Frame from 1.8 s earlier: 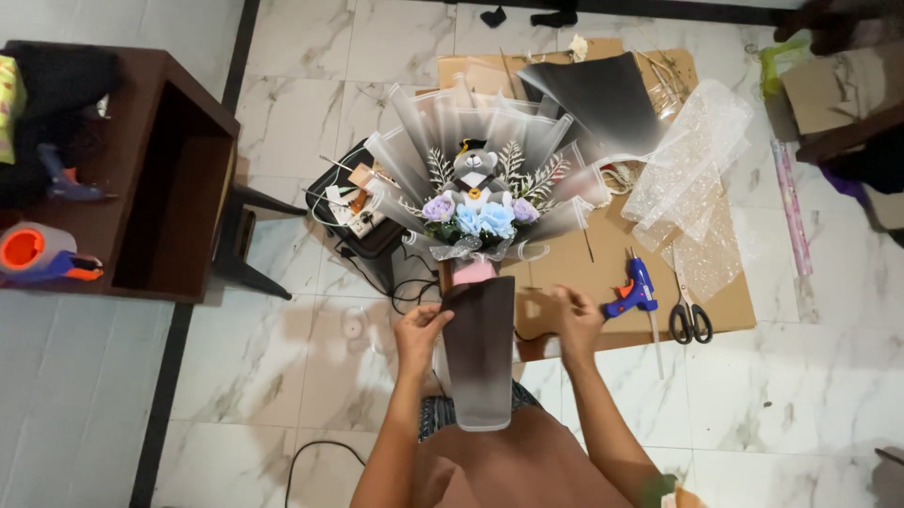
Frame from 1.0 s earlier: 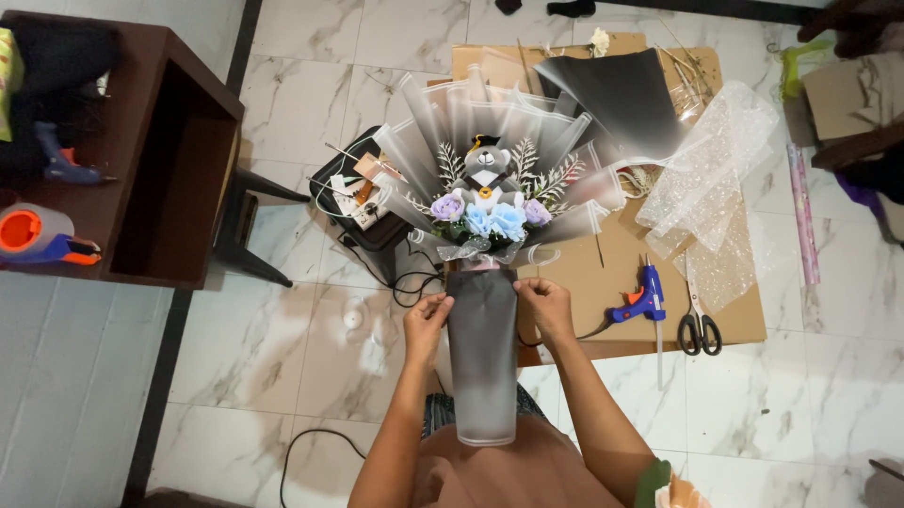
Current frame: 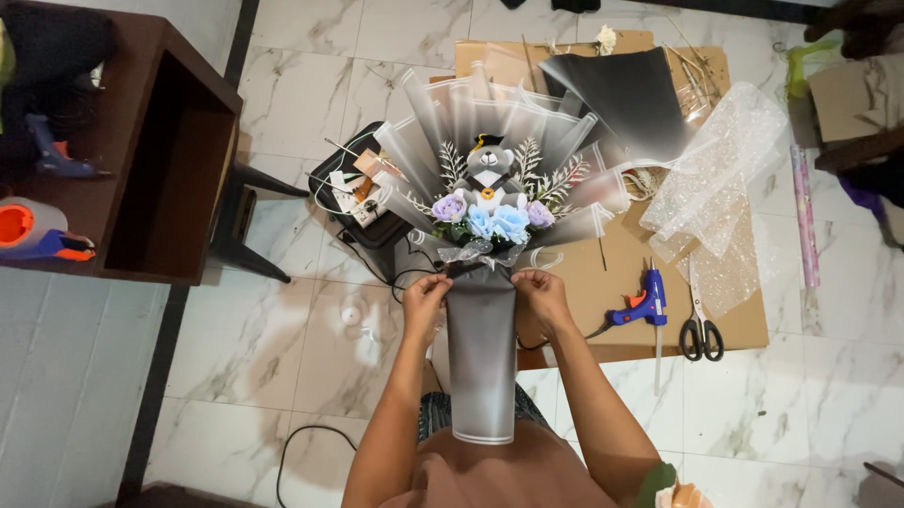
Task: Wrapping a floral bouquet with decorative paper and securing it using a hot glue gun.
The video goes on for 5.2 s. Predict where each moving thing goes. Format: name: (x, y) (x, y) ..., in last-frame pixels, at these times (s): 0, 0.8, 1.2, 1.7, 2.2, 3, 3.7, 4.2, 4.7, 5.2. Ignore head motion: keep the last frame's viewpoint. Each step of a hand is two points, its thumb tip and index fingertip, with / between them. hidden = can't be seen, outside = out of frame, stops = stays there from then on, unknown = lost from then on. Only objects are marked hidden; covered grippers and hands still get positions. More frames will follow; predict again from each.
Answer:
left hand: (449, 281)/(448, 278) (455, 270)/(452, 267) (454, 268)/(451, 270) (457, 272)/(452, 270) (454, 270)/(455, 266) (458, 269)/(452, 270) (474, 264)/(456, 270) (471, 264)/(455, 272) (467, 263)/(447, 272) (454, 269)/(450, 276)
right hand: (515, 280)/(513, 276) (516, 269)/(514, 269) (517, 263)/(519, 266) (517, 263)/(516, 264) (515, 270)/(515, 266) (509, 263)/(521, 263) (504, 262)/(510, 260) (502, 265)/(510, 257) (496, 265)/(504, 253) (506, 258)/(506, 253)

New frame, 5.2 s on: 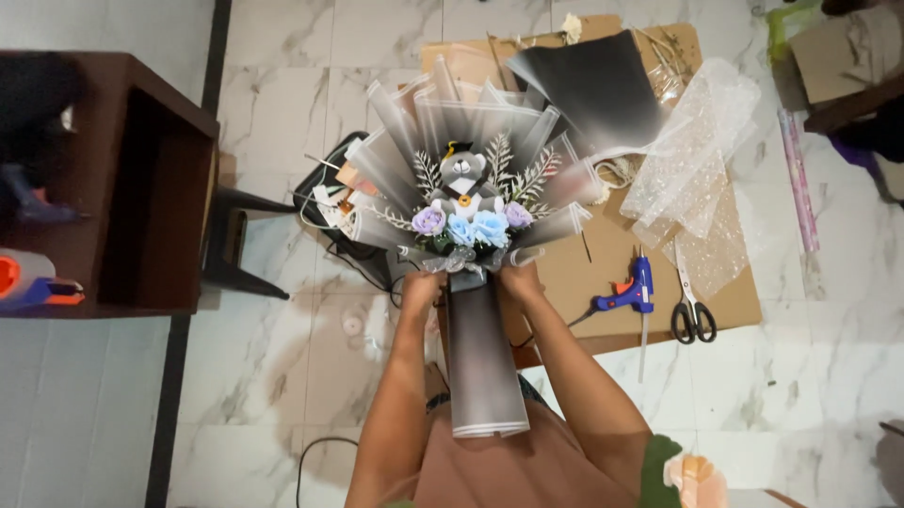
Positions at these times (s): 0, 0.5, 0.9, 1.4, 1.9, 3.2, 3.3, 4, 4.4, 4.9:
graduation bear flower bouquet: (468, 212) (466, 208) (472, 212) (468, 217) (465, 214) (370, 139) (329, 132) (282, 140) (294, 143) (358, 174)
black-to-clear gradient wrapping sheet: (482, 354) (480, 352) (486, 356) (481, 358) (452, 360) (488, 350) (509, 368) (474, 357) (488, 365) (475, 377)
left hand: (447, 276)/(444, 283) (418, 277)/(437, 275) (442, 277)/(451, 272) (421, 292)/(433, 276) (455, 273)/(450, 277) (433, 244)/(425, 218) (429, 242)/(422, 212) (414, 246)/(419, 214) (420, 254)/(416, 218) (434, 258)/(422, 223)
right hand: (498, 260)/(498, 254) (513, 263)/(505, 266) (504, 281)/(498, 272) (518, 286)/(514, 267) (499, 277)/(484, 291) (464, 285)/(486, 239) (466, 285)/(483, 241) (463, 290)/(505, 240) (451, 266)/(465, 257) (466, 273)/(503, 228)

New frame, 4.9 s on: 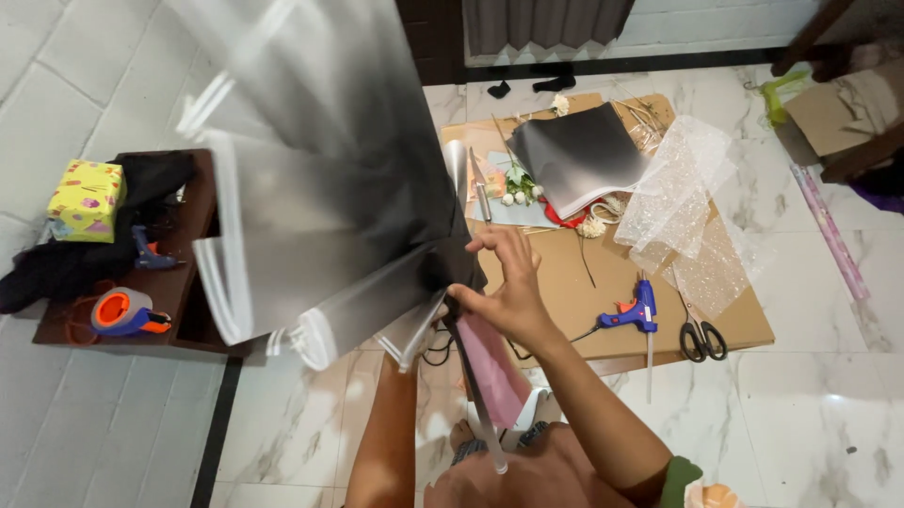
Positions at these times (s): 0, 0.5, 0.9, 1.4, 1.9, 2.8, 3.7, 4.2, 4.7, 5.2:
graduation bear flower bouquet: (374, 226) (430, 234) (465, 236) (433, 233) (394, 236) (464, 245) (467, 256) (457, 259) (445, 241) (451, 236)
black-to-clear gradient wrapping sheet: (477, 392) (467, 397) (459, 408) (474, 402) (485, 397) (464, 415) (446, 423) (453, 418) (450, 355) hidden
left hand: (443, 296)/(433, 269) (460, 302)/(455, 282) (469, 311)/(452, 280) (465, 316)/(466, 294) (467, 319)/(454, 284) (468, 321)/(455, 303) (462, 327)/(455, 310) (464, 323)/(452, 308) (465, 333)/(452, 332) (460, 320)/(453, 309)
right hand: (455, 290)/(475, 248) (460, 312)/(475, 280) (475, 280)/(490, 273) (484, 344)/(492, 269) (472, 362)/(474, 306) (483, 341)/(464, 337) (462, 343)/(460, 345) (457, 349)/(460, 348) (461, 334)/(459, 330) (457, 346)/(472, 327)

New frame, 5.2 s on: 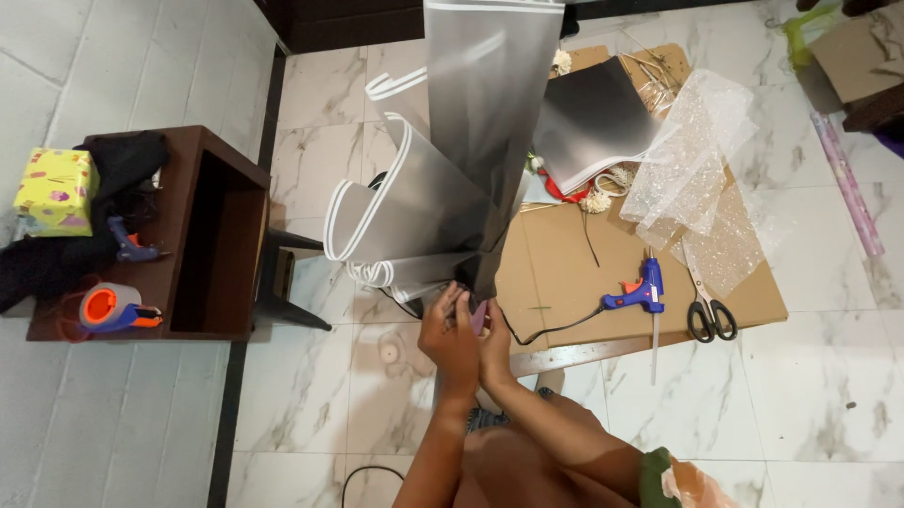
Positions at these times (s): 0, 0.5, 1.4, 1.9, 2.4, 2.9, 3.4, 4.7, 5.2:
graduation bear flower bouquet: (452, 205) (437, 206) (423, 202) (453, 196) (447, 188) (439, 196) (408, 175) (322, 201) (313, 211)
black-to-clear gradient wrapping sheet: hidden hidden hidden hidden (424, 349) (475, 371) (479, 378) (488, 401) (489, 405)
blue hot glue gun: (646, 289) (646, 289) (646, 289) (646, 289) (646, 289) (646, 289) (646, 289) (597, 299) (548, 312)
left hand: (462, 297)/(455, 285) (455, 290)/(449, 289) (449, 285)/(425, 289) (471, 274)/(463, 273) (461, 257)/(460, 253) (454, 272)/(429, 260) (474, 278)/(466, 259) (456, 313)/(448, 281) (452, 324)/(452, 299)
right hand: (460, 318)/(475, 298) (460, 323)/(493, 296) (460, 317)/(498, 293) (471, 299)/(469, 298) (443, 290)/(438, 270) (472, 301)/(470, 286) (489, 318)/(506, 270) (584, 329)/(582, 290) (544, 339)/(540, 305)

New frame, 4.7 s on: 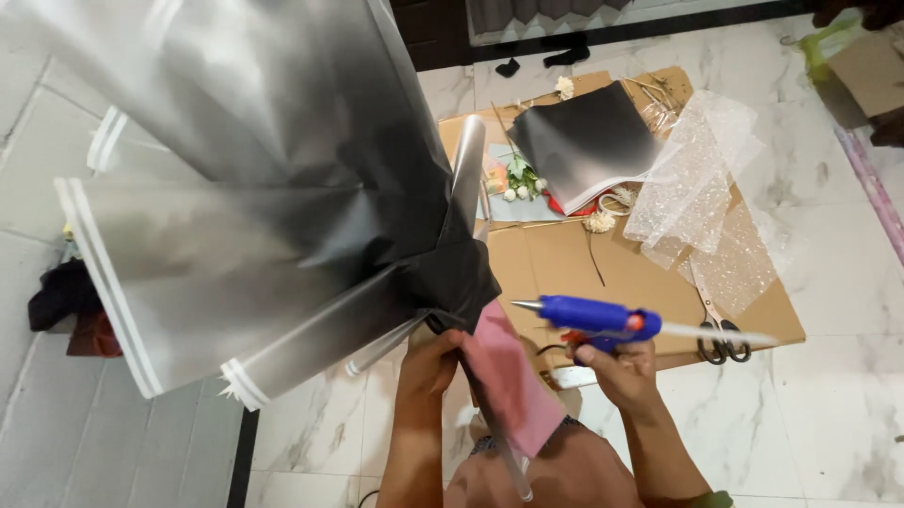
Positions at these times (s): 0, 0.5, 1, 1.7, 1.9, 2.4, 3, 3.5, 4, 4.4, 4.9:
graduation bear flower bouquet: (332, 226) (324, 235) (326, 231) (372, 237) (376, 236) (338, 228) (333, 227) (385, 206) (458, 191) (465, 214) (453, 211)
black-to-clear gradient wrapping sheet: (492, 423) (492, 428) (490, 425) (485, 423) (488, 425) (468, 418) (459, 419) (462, 400) (475, 393) (488, 418) (486, 407)
blue hot glue gun: (596, 320) (548, 334) (544, 334) (545, 309) (542, 296) (640, 287) (620, 312) stops
left hand: (459, 334)/(453, 302) (456, 345)/(456, 320) (461, 348)/(458, 320) (485, 348)/(479, 321) (486, 344)/(482, 318) (453, 324)/(438, 292) (434, 333)/(434, 290) (458, 323)/(455, 274) (466, 295)/(451, 281) (464, 307)/(459, 301) (461, 298)/(456, 297)
right hand: (584, 351)/(582, 312) (544, 361)/(541, 326) (544, 359)/(538, 326) (482, 324)/(514, 305) (482, 317)/(513, 294) (633, 284)/(619, 291) (596, 326)/(607, 338) (451, 368)/(508, 288) (464, 340)/(535, 282) (475, 355)/(525, 306) (475, 354)/(517, 300)

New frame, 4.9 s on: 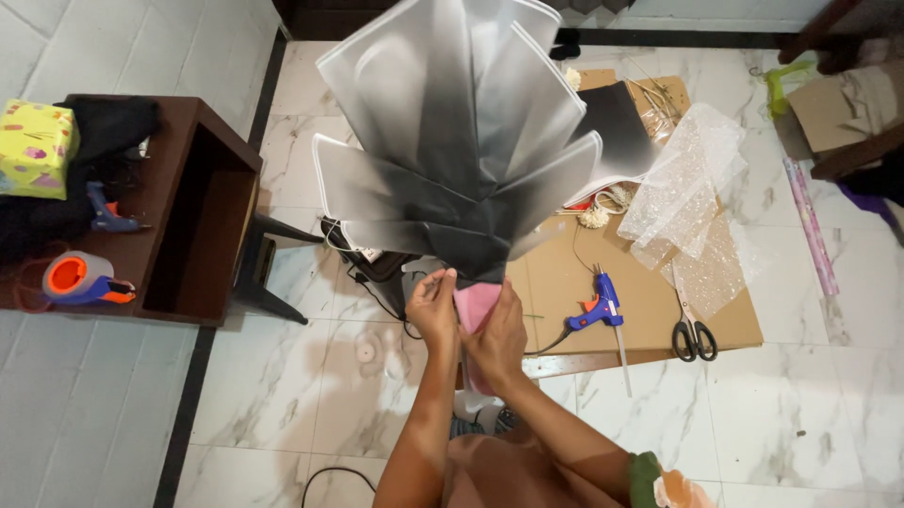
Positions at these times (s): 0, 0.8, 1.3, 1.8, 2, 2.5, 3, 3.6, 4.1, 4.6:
graduation bear flower bouquet: (455, 183) (471, 190) (458, 197) (465, 176) (470, 166) (476, 188) (475, 189) (474, 146) stops
black-to-clear gradient wrapping sheet: (469, 381) (503, 385) (525, 374) (500, 375) (504, 368) (518, 368) (508, 362) hidden hidden (519, 348)
black-to-clear gradient wrapping sheet: (614, 130) (614, 130) (582, 123) (593, 123) (608, 122) (629, 155) (731, 205) (523, 270) (487, 329) (489, 316)
left hand: (450, 273)/(445, 272) (461, 256)/(447, 255) (459, 248)/(449, 243) (482, 261)/(453, 234) (490, 258)/(458, 229) (491, 259)/(459, 230) (494, 266)/(446, 241) (439, 316)/(455, 276) (414, 301)/(455, 290) (429, 295)/(418, 275)
right hand: (462, 329)/(511, 278) (480, 321)/(523, 262) (592, 186)/(604, 187) (605, 183)/(604, 191) (610, 189)/(610, 193) (644, 199)/(641, 201) (766, 198)/(772, 197) (611, 288)/(596, 262) (596, 291)/(581, 288) (568, 278)/(566, 271)

